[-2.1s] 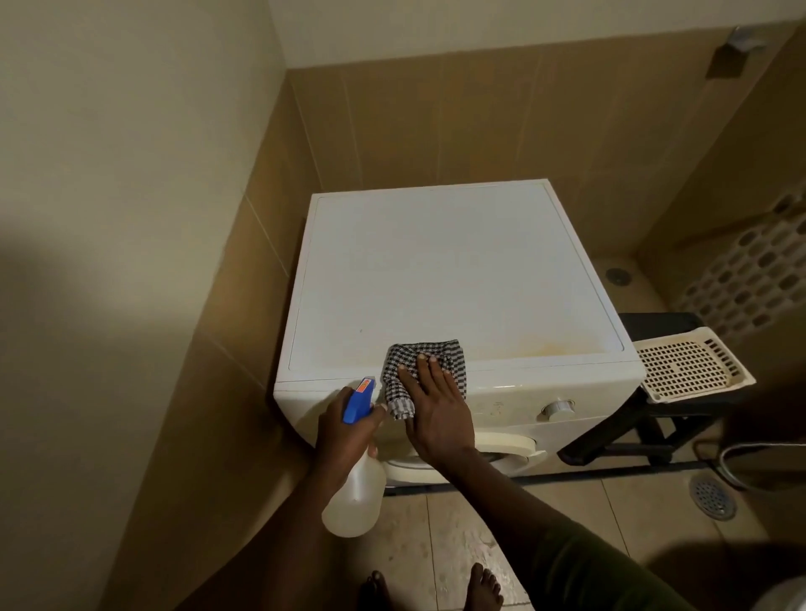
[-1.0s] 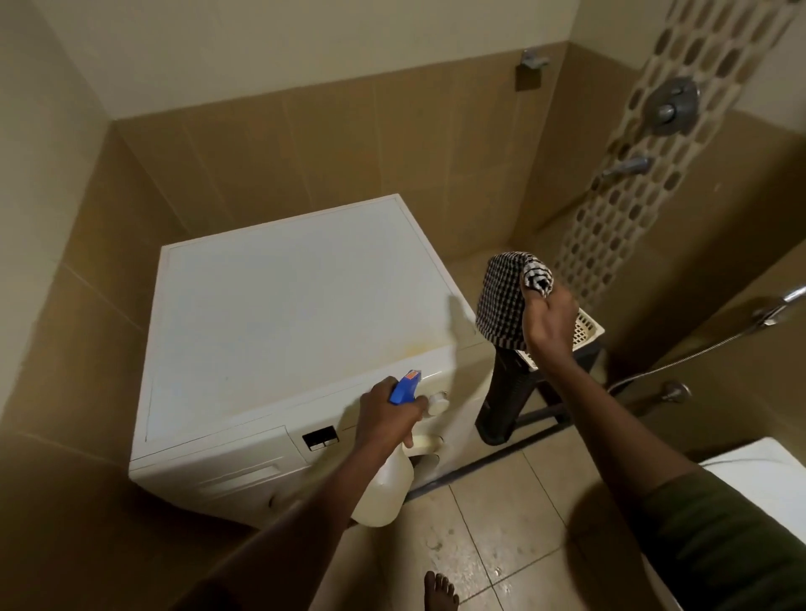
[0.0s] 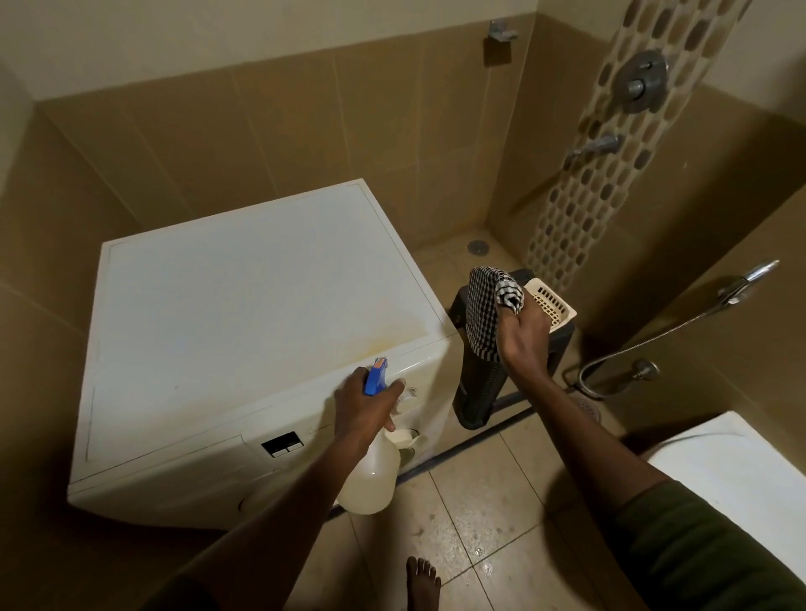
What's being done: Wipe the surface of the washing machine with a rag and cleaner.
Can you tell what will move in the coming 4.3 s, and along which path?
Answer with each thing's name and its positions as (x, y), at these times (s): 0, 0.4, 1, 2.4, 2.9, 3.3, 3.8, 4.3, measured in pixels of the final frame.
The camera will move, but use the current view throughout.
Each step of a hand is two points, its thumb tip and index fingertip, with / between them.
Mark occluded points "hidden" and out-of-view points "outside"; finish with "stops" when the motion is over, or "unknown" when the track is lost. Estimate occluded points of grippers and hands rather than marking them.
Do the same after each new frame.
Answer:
translucent spray bottle with blue nozzle: (371, 447) (318, 467) (299, 475) outside outside outside (158, 592) (203, 572)
black and white checkered rag: (490, 309) (439, 340) (416, 331) (348, 335) (281, 371) (266, 368) (267, 371) (265, 381)
left hand: (394, 384)/(384, 382) (337, 402)/(328, 403) (324, 410)/(312, 411) (201, 541)/(192, 542) outside (118, 552)/(122, 556) (140, 543)/(119, 536) (203, 521)/(184, 511)
right hand: (503, 303)/(500, 290) (419, 371)/(431, 339) (395, 363)/(407, 329) (351, 320)/(354, 322) (285, 349)/(297, 344) (265, 372)/(282, 358) (262, 378)/(276, 357) (261, 395)/(277, 364)

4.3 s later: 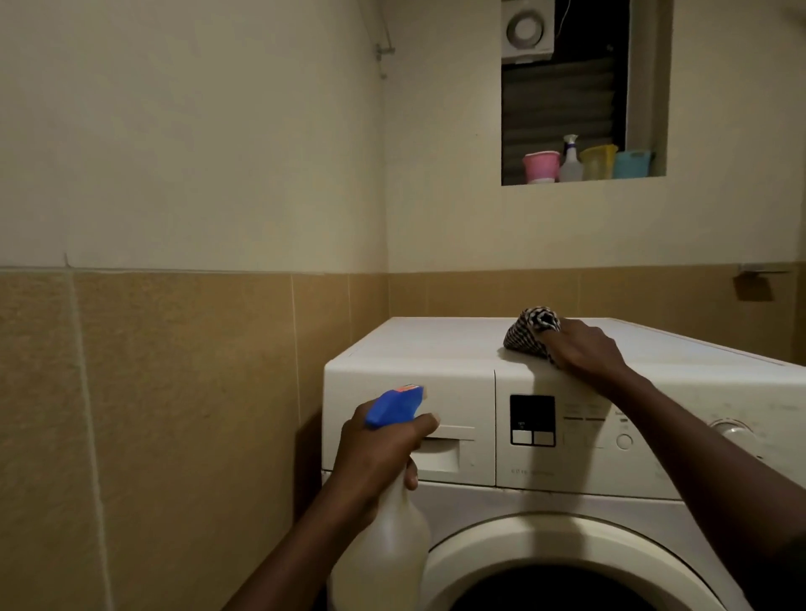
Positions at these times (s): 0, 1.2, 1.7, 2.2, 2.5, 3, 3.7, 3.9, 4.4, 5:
translucent spray bottle with blue nozzle: (385, 519) (302, 566) (315, 554) (299, 563) (296, 568) (277, 574) (285, 589) (293, 594) (313, 608) (364, 593)
black and white checkered rag: (531, 331) (536, 321) (473, 387) (429, 388) (405, 383) (354, 365) (368, 490) (394, 481) (490, 488) (523, 393)
left hand: (434, 413)/(414, 404) (337, 450)/(327, 467) (344, 453)/(333, 459) (330, 451)/(318, 447) (328, 454)/(318, 451) (312, 454)/(303, 455) (319, 478)/(318, 484) (328, 484)/(325, 494) (351, 494)/(342, 507) (383, 474)/(374, 484)
right hand: (534, 321)/(542, 334) (551, 317)/(553, 315) (453, 455)/(448, 377) (403, 445)/(409, 376) (379, 439)/(383, 378) (331, 388)/(333, 353) (359, 540)/(345, 476) (380, 547)/(372, 476) (480, 561)/(470, 472) (514, 456)/(500, 376)

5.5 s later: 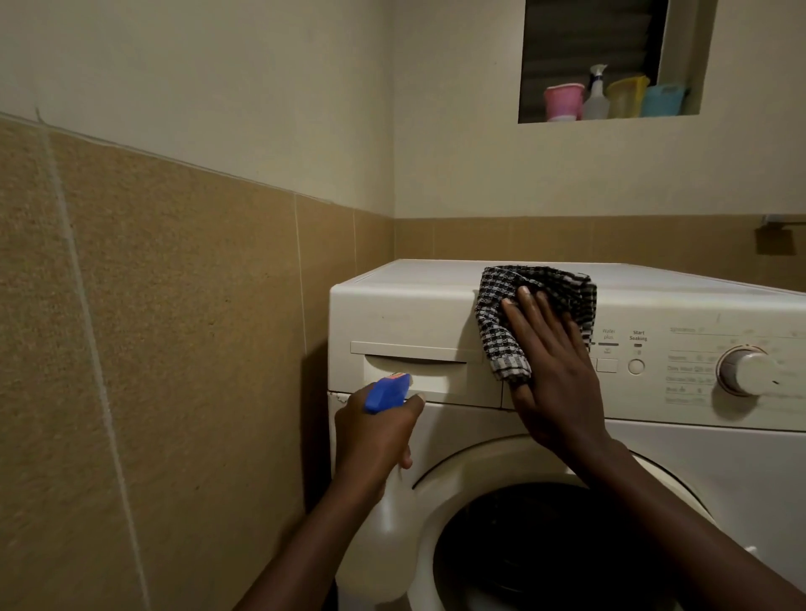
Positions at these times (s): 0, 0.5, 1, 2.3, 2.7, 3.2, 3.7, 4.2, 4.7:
translucent spray bottle with blue nozzle: (382, 501) (385, 521) (345, 528) (332, 530) (332, 528) (337, 525) (431, 494) (483, 423) (482, 498)
black and white checkered rag: (535, 315) (510, 357) (434, 394) (431, 399) (425, 434) (451, 399) (593, 344) (757, 244) (686, 282)
left hand: (419, 389)/(406, 395) (428, 412)/(410, 415) (378, 422)/(366, 428) (364, 425)/(356, 431) (364, 428)/(357, 438) (370, 425)/(362, 434) (465, 400)/(447, 416) (532, 323)/(501, 341) (534, 413)/(516, 406)
right hand: (523, 379)/(511, 298) (494, 413)/(487, 341) (422, 441)/(426, 381) (420, 441)/(419, 381) (403, 484)/(404, 424) (442, 448)/(429, 382) (658, 327)/(637, 305) (766, 268)/(780, 227) (695, 298)/(700, 274)

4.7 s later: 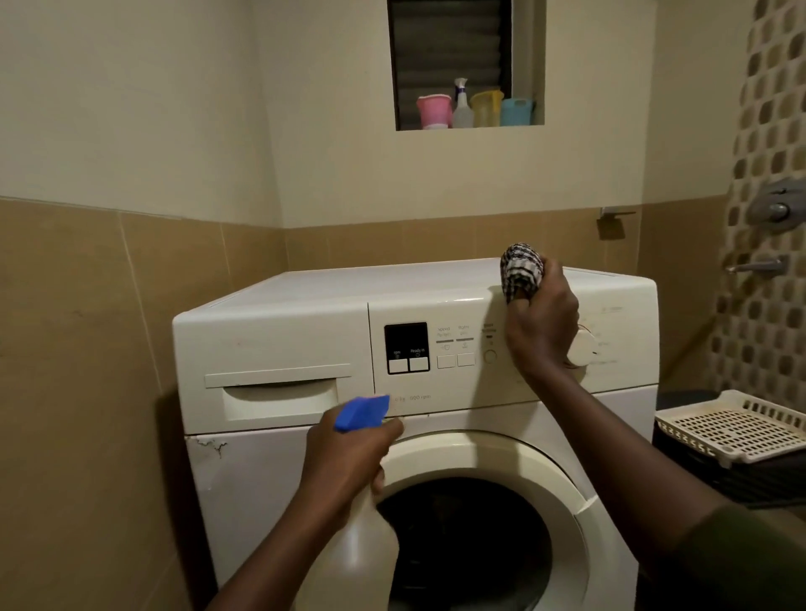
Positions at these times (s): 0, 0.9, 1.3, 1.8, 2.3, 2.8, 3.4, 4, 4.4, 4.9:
translucent spray bottle with blue nozzle: (353, 519) (393, 525) (353, 503) (315, 504) (309, 511) (321, 527) (339, 527) (418, 450) (450, 438) (447, 507)
black and white checkered rag: (521, 275) (511, 281) (468, 355) (422, 340) (414, 389) (454, 404) (455, 426) (617, 320) (653, 331) (648, 319)
left hand: (401, 419)/(382, 416) (449, 417)/(431, 415) (393, 389)/(377, 395) (352, 394)/(342, 393) (347, 396)/(338, 401) (358, 403)/(340, 392) (381, 402)/(366, 404) (465, 338)/(452, 335) (500, 335)/(491, 340) (522, 398)/(497, 392)
right hand: (529, 288)/(531, 266) (518, 302)/(514, 268) (445, 407)/(438, 334) (399, 393)/(382, 324) (397, 449)/(372, 385) (434, 468)/(415, 388) (426, 482)/(406, 423) (646, 299)/(634, 296) (694, 302)/(691, 284) (679, 290)/(682, 268)

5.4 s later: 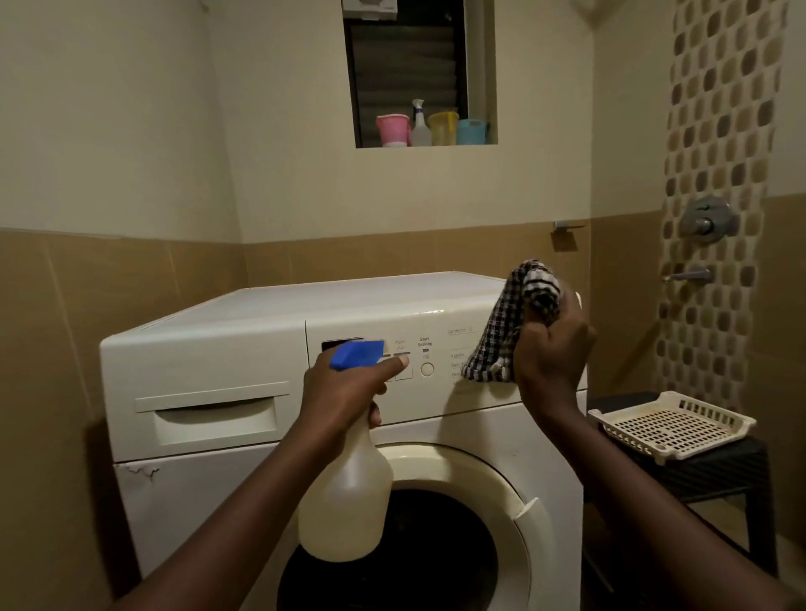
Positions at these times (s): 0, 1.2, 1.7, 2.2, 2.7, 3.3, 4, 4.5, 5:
translucent spray bottle with blue nozzle: (349, 462) (316, 498) (336, 518) (416, 432) (419, 492) (388, 512) (363, 504) (354, 509) (359, 524)
black and white checkered rag: (514, 321) (379, 419) (431, 427) (560, 347) (560, 318) (468, 391) (439, 366) (426, 324) (427, 388)
left hand: (403, 352)/(379, 350) (353, 374)/(341, 388) (382, 387)/(363, 393) (455, 324)/(446, 338) (481, 389)/(462, 382) (451, 404)/(430, 406) (403, 384)/(388, 383) (388, 385)/(372, 385) (395, 401)/(383, 408)
right hand: (542, 316)/(535, 278) (354, 460)/(336, 406) (436, 445)/(427, 405) (579, 354)/(565, 310) (582, 327)/(565, 284) (470, 417)/(476, 363) (451, 408)/(449, 334) (444, 359)/(440, 296) (439, 420)/(427, 361)

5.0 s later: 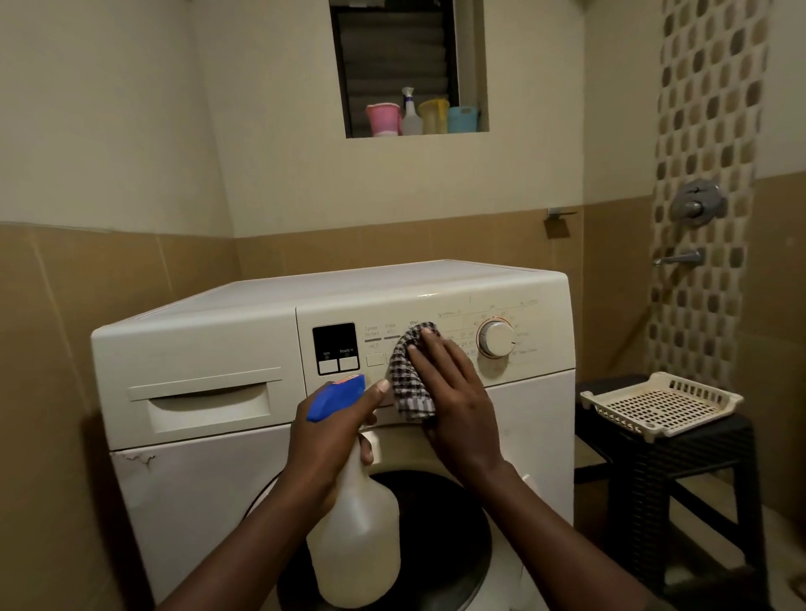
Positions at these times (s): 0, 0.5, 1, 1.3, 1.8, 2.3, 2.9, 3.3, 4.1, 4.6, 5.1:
translucent spray bottle with blue nozzle: (350, 501) (407, 453) (452, 410) (467, 410) (465, 475) (419, 478) (391, 499) (403, 499) (404, 503) (423, 517) (470, 465)
black and white checkered rag: (416, 370) (518, 374) (580, 368) (585, 374) (591, 367) (552, 352) (482, 405) (450, 314) (511, 298) (520, 284) (526, 283)
left hand: (383, 382)/(372, 390) (455, 340)/(432, 347) (495, 305)/(474, 322) (521, 306)/(495, 327) (538, 370)/(513, 370) (465, 370)/(447, 369) (428, 385)/(416, 394) (428, 380)/(421, 391) (433, 386)/(426, 397) (461, 402)/(451, 413) (512, 358)/(489, 365)
right hand: (429, 401)/(415, 344) (530, 368)/(537, 350) (592, 367)/(591, 346) (597, 374)/(596, 353) (606, 365)/(603, 344) (538, 381)/(563, 337) (463, 446)/(465, 379) (439, 358)/(445, 296) (500, 329)/(487, 286) (525, 282)/(509, 265) (524, 264)/(521, 279)

